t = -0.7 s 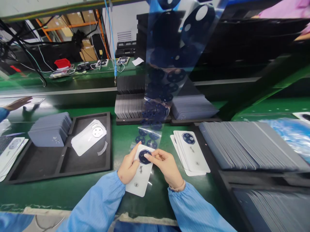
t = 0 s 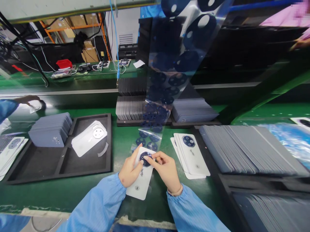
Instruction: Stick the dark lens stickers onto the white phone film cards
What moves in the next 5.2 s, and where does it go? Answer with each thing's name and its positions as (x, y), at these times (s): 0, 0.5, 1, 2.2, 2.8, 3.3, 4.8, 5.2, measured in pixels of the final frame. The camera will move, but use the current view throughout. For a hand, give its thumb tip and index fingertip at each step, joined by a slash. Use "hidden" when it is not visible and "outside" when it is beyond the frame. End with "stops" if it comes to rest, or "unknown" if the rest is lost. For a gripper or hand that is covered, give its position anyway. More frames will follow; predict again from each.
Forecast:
white phone film card: (141, 176) (146, 176) (144, 171) (194, 159) stops
white phone film card: (90, 139) (90, 139) (90, 139) (88, 137) (113, 156) (131, 161) (147, 166) (146, 166)
dark round lens sticker: (146, 159) (148, 159) (142, 152) (189, 146) stops
dark round lens sticker: hidden hidden hidden hidden hidden (147, 160) (145, 152) (145, 152)
long clear strip of lens stickers: (164, 85) (164, 85) (164, 85) (164, 88) (157, 86) (160, 85) (168, 82) (168, 82)
left hand: (143, 160)/(142, 144) (149, 163)/(145, 152) (142, 154)/(140, 152) (95, 138)/(83, 131) (110, 145)/(113, 137) (132, 148)/(133, 151) (145, 160)/(142, 149) (146, 159)/(144, 149)
right hand: (146, 156)/(151, 162) (145, 156)/(150, 149) (148, 157)/(150, 143) (148, 158)/(146, 147) (150, 156)/(145, 153) (151, 163)/(149, 166) (146, 150)/(149, 153) (145, 150)/(148, 153)

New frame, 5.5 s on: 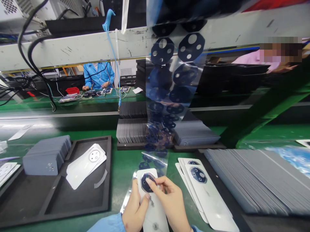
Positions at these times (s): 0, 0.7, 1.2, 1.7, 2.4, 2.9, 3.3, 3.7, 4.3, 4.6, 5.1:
white phone film card: (152, 203) (150, 202) (145, 197) (199, 186) (207, 192) stops
white phone film card: (86, 166) (86, 166) (86, 166) (86, 162) (89, 161) (87, 160) (106, 172) (145, 199) (149, 203) (149, 204) (151, 207)
dark round lens sticker: (149, 182) (147, 185) (143, 181) (195, 171) (198, 175) stops
dark round lens sticker: hidden hidden hidden hidden hidden hidden (142, 199) (150, 180) (148, 181) (148, 182) (150, 184)
long clear strip of lens stickers: (167, 110) (167, 110) (167, 110) (167, 110) (162, 114) (154, 114) (160, 113) stops
right hand: (148, 180)/(152, 185) (147, 181)/(153, 172) (146, 184)/(144, 170) (198, 167)/(204, 158) (140, 183)/(138, 171) (145, 185)/(136, 179) (141, 197)/(145, 195) (153, 177)/(156, 180) (148, 179)/(152, 184) (148, 179)/(153, 183) (148, 182)/(153, 186)

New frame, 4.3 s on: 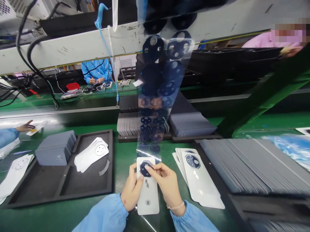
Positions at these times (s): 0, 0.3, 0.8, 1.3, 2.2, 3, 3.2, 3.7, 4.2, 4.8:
white phone film card: (147, 186) (147, 187) (149, 190) (146, 191) (157, 188) (199, 183) stops
white phone film card: (92, 155) (92, 155) (92, 155) (92, 155) (92, 155) (93, 152) (94, 152) (135, 175) (144, 184) (148, 189)
dark round lens sticker: (147, 169) (146, 169) (148, 171) (147, 173) (156, 168) (192, 167) stops
long clear strip of lens stickers: (156, 106) (156, 106) (156, 106) (156, 106) (156, 106) (158, 109) (157, 110) (157, 114) stops
left hand: (144, 173)/(142, 165) (143, 173)/(142, 166) (144, 175)/(143, 168) (147, 179)/(142, 173) (136, 171)/(137, 165) (99, 155)/(92, 148) (95, 153)/(90, 150) (131, 161)/(129, 157) (139, 167)/(138, 165) (141, 177)/(142, 164)
right hand: (146, 167)/(150, 171) (146, 167)/(151, 170) (146, 170)/(151, 172) (143, 171)/(156, 156) (156, 162)/(156, 159) (152, 172)/(148, 162) (152, 172)/(148, 164) (152, 179)/(150, 179) (147, 166)/(149, 164) (144, 167)/(146, 167)

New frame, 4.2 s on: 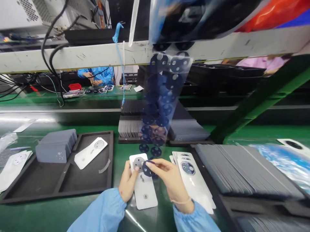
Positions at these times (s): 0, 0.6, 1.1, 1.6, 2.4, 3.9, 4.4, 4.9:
white phone film card: (143, 182) (147, 187) (147, 187) (144, 186) (179, 184) (186, 181) (192, 182) (192, 182)
white phone film card: (91, 153) (91, 153) (91, 153) (91, 153) (91, 153) (93, 152) (115, 160) (125, 167)
dark round lens sticker: (149, 168) (144, 169) (144, 169) (143, 170) (177, 165) (185, 166) (189, 167) (189, 167)
left hand: (140, 166)/(138, 164) (141, 175)/(142, 163) (141, 176)/(142, 164) (138, 169)/(140, 166) (113, 150)/(110, 147) (94, 150)/(89, 146) (114, 152)/(113, 151) (126, 156)/(125, 158)
right hand: (148, 163)/(149, 162) (144, 166)/(145, 166) (143, 166)/(145, 166) (143, 168)/(144, 165) (178, 158)/(175, 157) (184, 175)/(185, 169) (136, 185)/(135, 169) (139, 182)/(136, 175)

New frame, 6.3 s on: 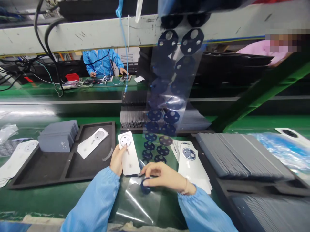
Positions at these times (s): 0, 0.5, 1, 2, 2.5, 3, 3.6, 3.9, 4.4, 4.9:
white phone film card: (129, 153) (142, 165) (144, 167) (144, 169) (143, 169) (143, 171) (143, 176) (149, 176) (188, 166) (193, 168)
white phone film card: (93, 142) (93, 142) (93, 142) (93, 142) (93, 142) (93, 142) (93, 142) (93, 142) (95, 138) (110, 130)
dark round lens sticker: (146, 186) (143, 151) (144, 153) (144, 153) (143, 154) (142, 156) (145, 159) (149, 160) (188, 154) (188, 155)
left hand: (128, 144)/(126, 146) (141, 156)/(139, 153) (142, 159)/(141, 154) (141, 157)/(141, 156) (139, 157)/(140, 157) (143, 160)/(139, 159) (145, 158)/(140, 159) (146, 161)/(144, 158) (101, 139)/(90, 132) unknown
right hand: (143, 183)/(147, 180) (144, 148)/(148, 151) (145, 149)/(147, 153) (145, 150)/(148, 153) (143, 151)/(146, 155) (142, 153)/(150, 144) (149, 154)/(146, 145) (149, 161)/(153, 145) (191, 149)/(195, 138) (151, 172)/(151, 153)

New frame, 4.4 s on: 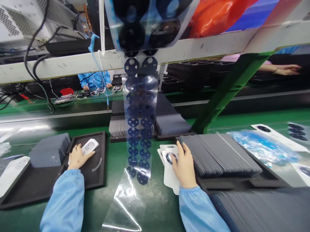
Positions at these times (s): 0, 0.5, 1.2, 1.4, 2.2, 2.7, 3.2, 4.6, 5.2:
white phone film card: (86, 150) (97, 141) (126, 120) (128, 105) (124, 149) (127, 168) (124, 168) (134, 178) (134, 178)
dark round lens sticker: hidden hidden hidden hidden hidden (139, 179) (138, 180) (134, 162) (134, 163)
right hand: (172, 152)/(175, 142) (139, 178)/(137, 160) (134, 188)/(127, 170) (134, 189)/(127, 172) (136, 188)/(135, 168) (139, 185)/(138, 169) (140, 183)/(134, 177) (134, 159)/(140, 161) (134, 160)/(140, 161)

